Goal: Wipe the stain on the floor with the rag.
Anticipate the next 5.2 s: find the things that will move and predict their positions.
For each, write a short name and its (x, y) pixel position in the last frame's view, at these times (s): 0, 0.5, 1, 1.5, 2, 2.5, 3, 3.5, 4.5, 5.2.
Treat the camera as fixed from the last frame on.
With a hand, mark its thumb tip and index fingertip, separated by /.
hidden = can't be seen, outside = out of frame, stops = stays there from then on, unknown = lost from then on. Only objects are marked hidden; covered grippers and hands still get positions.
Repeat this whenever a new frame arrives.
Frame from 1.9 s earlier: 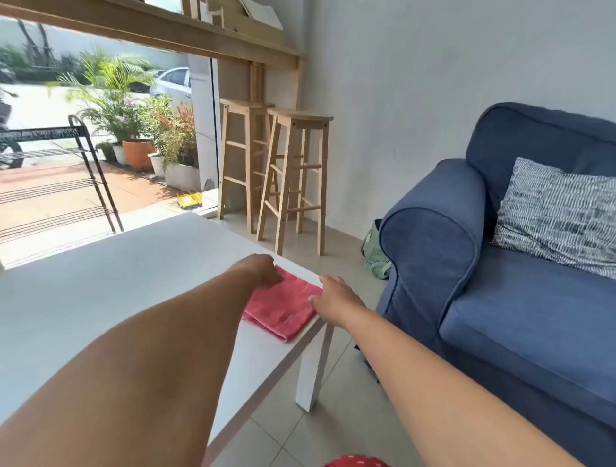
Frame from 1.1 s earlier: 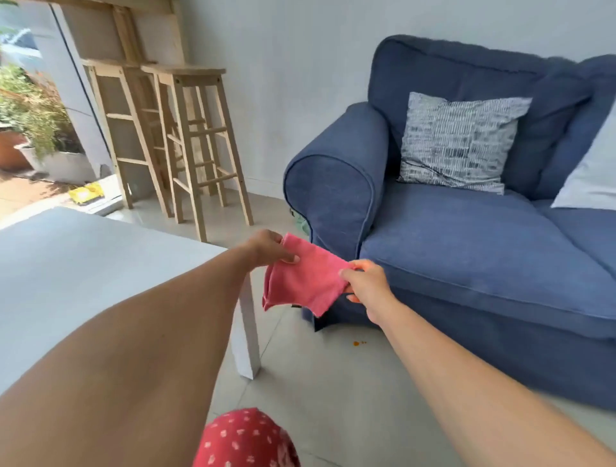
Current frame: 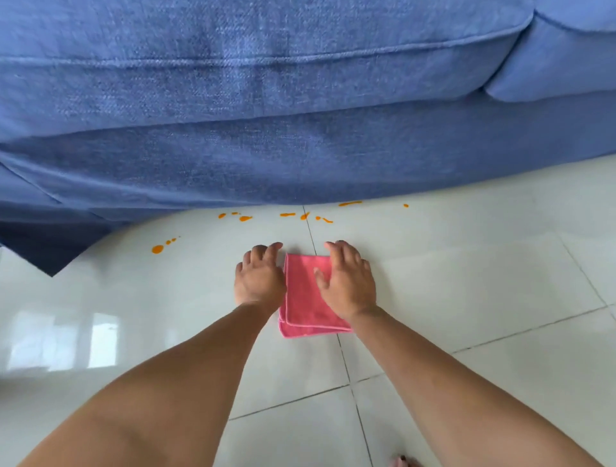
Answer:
pink folded rag: (314, 294) (390, 270) (380, 212) (378, 226) (343, 241) (304, 258) (290, 261) (270, 261) (183, 273) (199, 284)
left hand: (275, 267)/(277, 243) (295, 254)/(277, 229) (295, 255)/(277, 231) (259, 264)/(248, 238) (253, 267)/(247, 238) (253, 266)/(247, 239) (252, 266)/(246, 241) (226, 275)/(219, 250) (106, 287)/(88, 269) (101, 294)/(87, 271)
right hand: (317, 271)/(329, 245) (372, 274)/(384, 251) (359, 203)/(377, 196) (360, 228)/(371, 205) (331, 251)/(331, 222) (295, 277)/(286, 247) (274, 281)/(268, 252) (255, 277)/(252, 246) (184, 299)/(162, 275) (201, 308)/(177, 283)

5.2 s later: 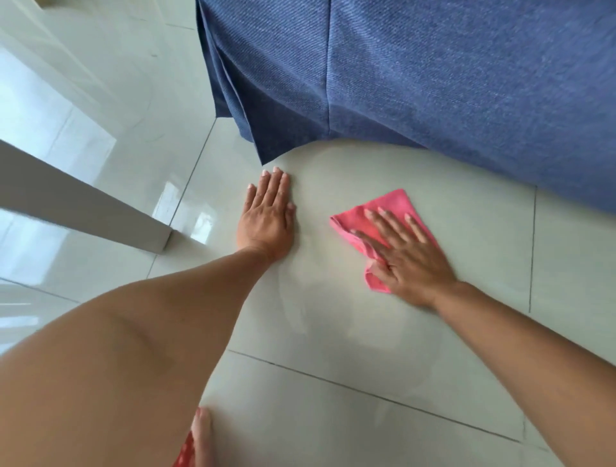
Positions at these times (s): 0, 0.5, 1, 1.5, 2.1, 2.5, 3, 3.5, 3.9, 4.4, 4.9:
pink folded rag: (385, 236) (335, 246) (343, 201) (417, 180) (423, 229) (332, 253) (462, 199) (577, 240) outside outside outside
left hand: (288, 201)/(281, 172) (285, 203)/(280, 173) (287, 203)/(280, 175) (281, 202)/(280, 174) (280, 204)/(280, 174) (287, 204)/(280, 175) (383, 220)/(388, 188) (398, 225)/(403, 194) (542, 249)/(542, 215) (551, 251)/(542, 216) (547, 252)/(540, 217)
right hand: (374, 263)/(361, 224) (311, 271)/(303, 232) (314, 211)/(321, 178) (387, 181)/(405, 154) (398, 249)/(403, 205) (308, 278)/(303, 237) (430, 202)/(452, 171) (549, 222)/(579, 205) outside outside outside

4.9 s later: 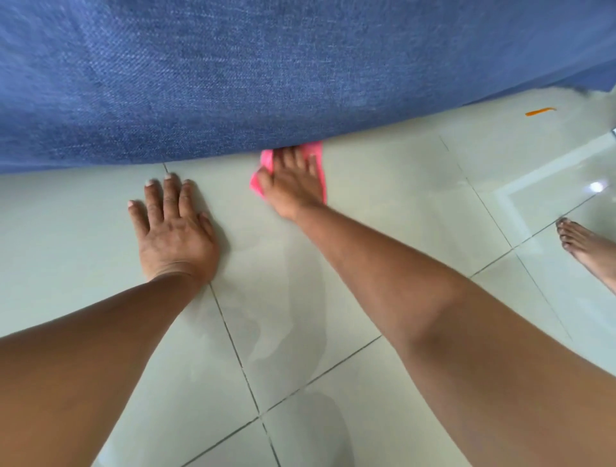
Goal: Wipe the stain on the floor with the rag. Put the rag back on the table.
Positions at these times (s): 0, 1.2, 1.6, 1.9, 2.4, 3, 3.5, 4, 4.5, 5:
pink folded rag: (291, 168) (246, 183) (202, 227) (87, 208) (108, 197) (62, 203) outside hidden hidden hidden
left hand: (200, 215)/(181, 184) (7, 269)/outside outside outside outside outside outside unknown
right hand: (264, 172)/(277, 149) (211, 179)/(238, 156) (189, 251)/(174, 204) (37, 220)/(60, 173) (64, 207)/(85, 161) (24, 221)/(33, 168) outside unknown

